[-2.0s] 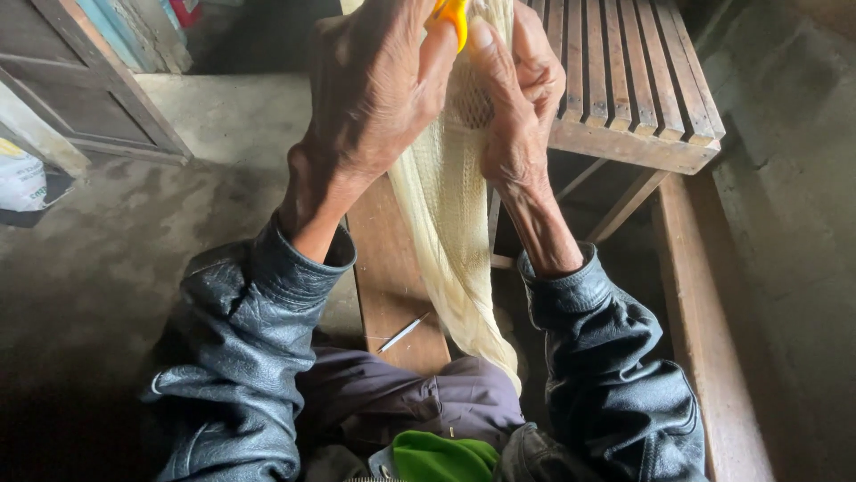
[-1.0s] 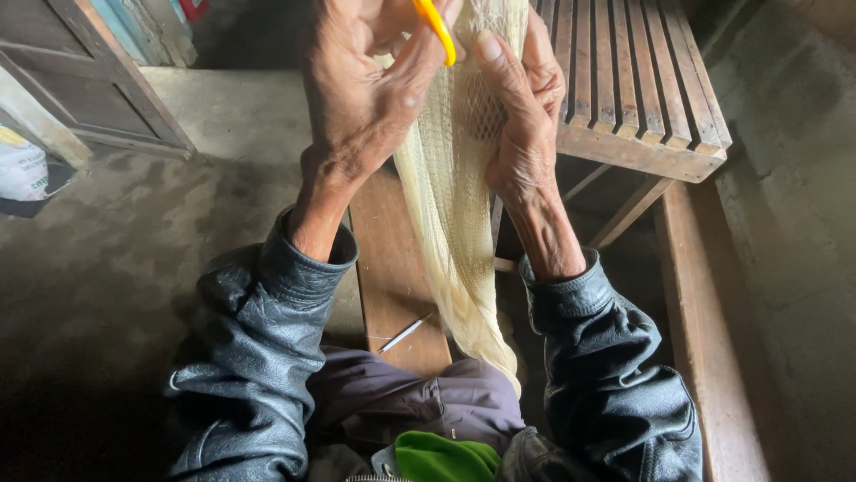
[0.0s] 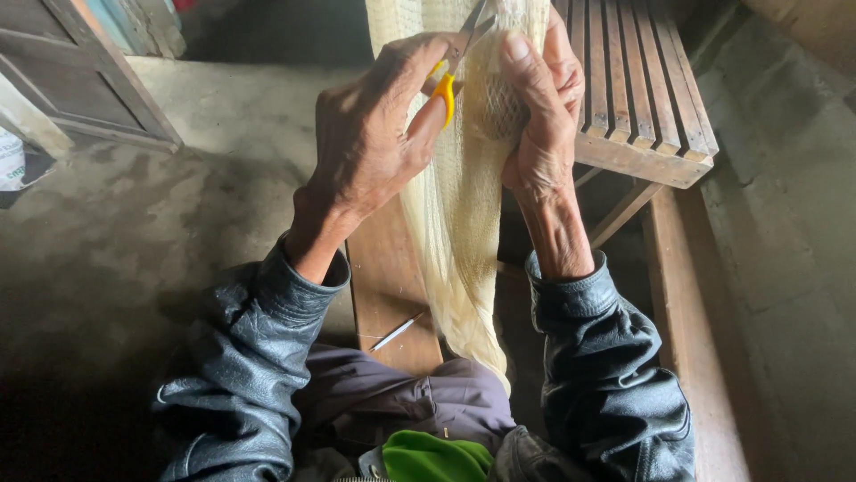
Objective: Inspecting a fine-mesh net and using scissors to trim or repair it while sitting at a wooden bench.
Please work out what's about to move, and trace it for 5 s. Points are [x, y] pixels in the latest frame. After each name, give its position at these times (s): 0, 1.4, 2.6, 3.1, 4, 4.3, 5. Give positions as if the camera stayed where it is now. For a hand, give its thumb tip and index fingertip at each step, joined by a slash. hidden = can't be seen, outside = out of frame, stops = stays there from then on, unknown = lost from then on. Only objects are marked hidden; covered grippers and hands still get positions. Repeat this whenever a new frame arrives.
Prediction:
yellow-handled scissors: [452, 64] [456, 61] [435, 43] [346, 51] [280, 58] [278, 61] [250, 60]
cream fine-mesh net: [455, 181] [456, 188] [459, 181] [467, 159] [455, 148] [449, 156] [446, 159]
left hand: [433, 85]/[449, 47] [447, 75]/[451, 32] [450, 50]/[427, 19] [395, 60]/[355, 44] [332, 70]/[287, 54] [330, 67]/[287, 56] [297, 72]/[256, 55]
right hand: [510, 49]/outside [497, 57]/outside [490, 48]/outside [562, 4]/outside outside [597, 7]/[602, 17] outside

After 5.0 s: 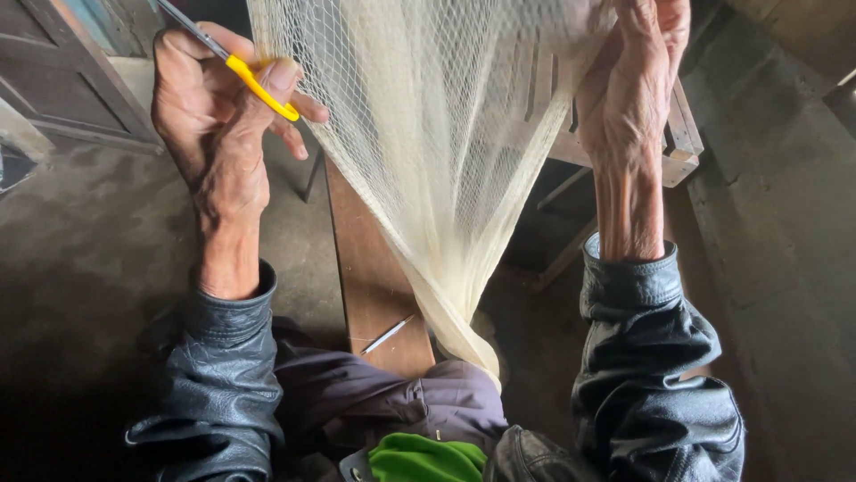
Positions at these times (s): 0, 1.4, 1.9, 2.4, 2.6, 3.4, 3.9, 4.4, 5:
yellow-handled scissors: [234, 62] [244, 70] [245, 77] [242, 79] [241, 81] [248, 93] [251, 91] [240, 95] [224, 102]
left hand: [283, 74]/[240, 56] [287, 96]/[253, 68] [294, 91]/[255, 76] [293, 92]/[252, 78] [291, 98]/[251, 80] [301, 101]/[256, 91] [303, 99]/[260, 90] [294, 102]/[251, 92] [276, 114]/[234, 100]
right hand: outside [606, 3]/[619, 28] [603, 8]/[614, 11] [593, 14]/[605, 20] [596, 18]/[605, 26] [598, 23]/[602, 27] [600, 19]/[606, 29] [604, 18]/[611, 30] outside/[617, 3]

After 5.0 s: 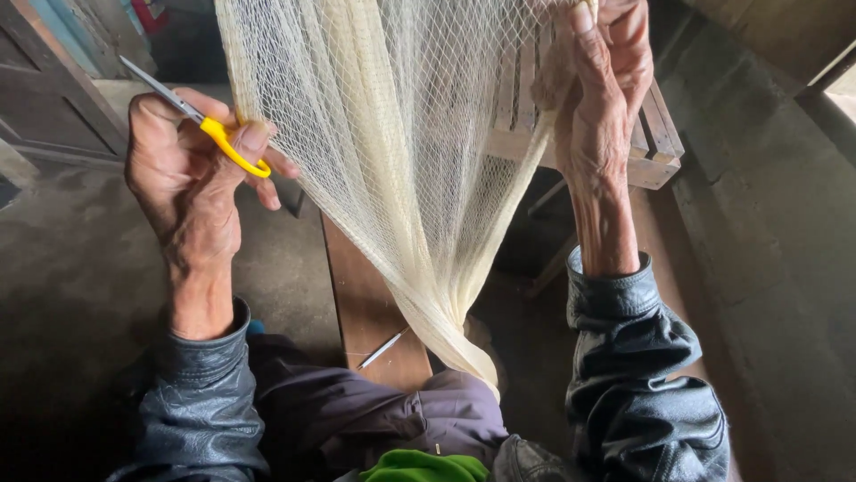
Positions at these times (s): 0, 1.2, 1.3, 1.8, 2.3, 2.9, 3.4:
yellow-handled scissors: [207, 123] [220, 133] [219, 131] [227, 129] [229, 132] [220, 135] [212, 142]
left hand: [259, 134]/[218, 121] [269, 140]/[226, 130] [271, 138]/[227, 129] [277, 134]/[235, 127] [284, 139]/[238, 128] [268, 153]/[230, 133] [267, 146]/[219, 139]
right hand: [575, 11]/[583, 18] [575, 19]/[588, 32] [578, 14]/[588, 37] [568, 14]/[574, 38] [549, 31]/[556, 46] [559, 20]/[561, 28] outside

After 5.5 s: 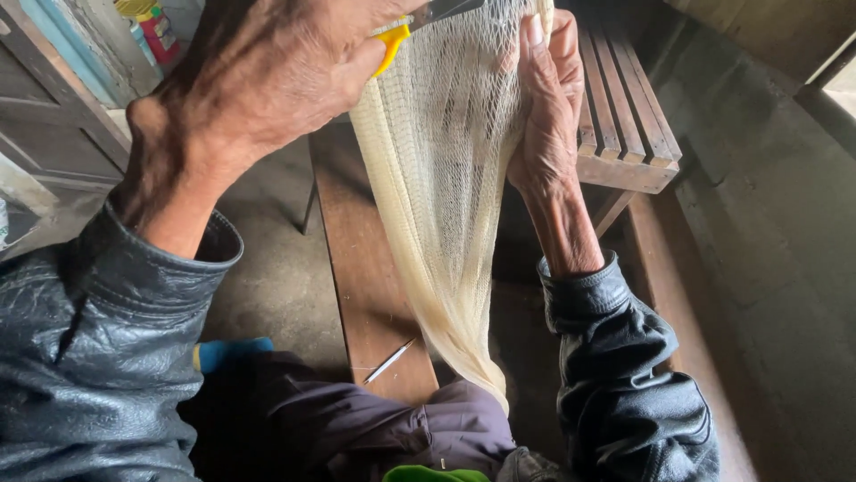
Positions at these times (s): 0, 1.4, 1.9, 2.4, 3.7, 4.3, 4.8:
yellow-handled scissors: [408, 27] [411, 31] [411, 35] [399, 34] [347, 50] stops
left hand: [365, 33]/[408, 19] [367, 34]/[410, 24] [362, 39]/[386, 38] [381, 33]/[335, 47] [389, 61]/[360, 43] stops
right hand: [532, 29]/[530, 31] [517, 43]/[519, 44] [510, 45]/[512, 50] [514, 55]/[511, 48] [501, 46]/[499, 39] [490, 16]/outside [502, 25]/outside

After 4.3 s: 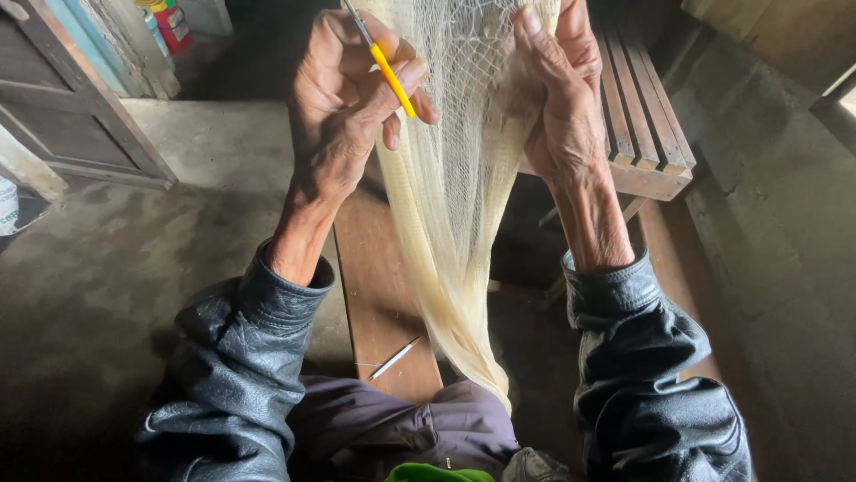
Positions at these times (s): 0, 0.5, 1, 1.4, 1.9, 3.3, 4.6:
yellow-handled scissors: [377, 54] [378, 54] [379, 56] [376, 59] [371, 62] [359, 65] [344, 75]
left hand: [417, 70]/[386, 52] [415, 70]/[388, 47] [417, 72]/[387, 54] [415, 77]/[391, 59] [408, 78]/[381, 60] [399, 79]/[371, 61] [382, 79]/[354, 69]
right hand: [521, 24]/outside [530, 32]/outside [524, 39]/[523, 21] [520, 40]/[514, 41] [476, 59]/[479, 44] [487, 68]/[480, 66] [490, 77]/[493, 88]

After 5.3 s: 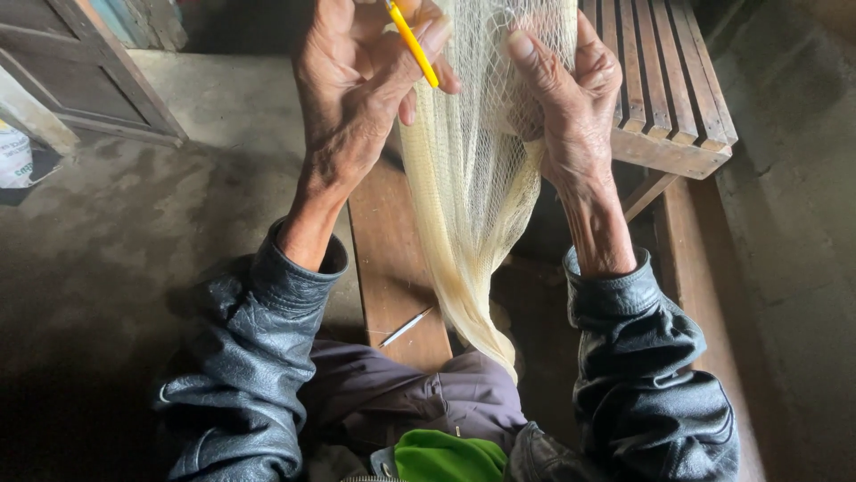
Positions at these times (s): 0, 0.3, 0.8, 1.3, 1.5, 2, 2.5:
yellow-handled scissors: [400, 21] [416, 25] [412, 30] [407, 286] [417, 337] [396, 339] [406, 344]
left hand: [439, 25]/outside [446, 39]/[427, 6] [440, 46]/[422, 19] [407, 293]/[409, 282] [414, 344]/[422, 330] [403, 346]/[401, 334] [401, 347]/[409, 340]
right hand: [513, 43]/[521, 15] [521, 47]/[523, 23] [515, 51]/[521, 21] [522, 50]/[525, 28] [522, 47]/[524, 14] [526, 53]/[548, 5] [529, 56]/[532, 13]

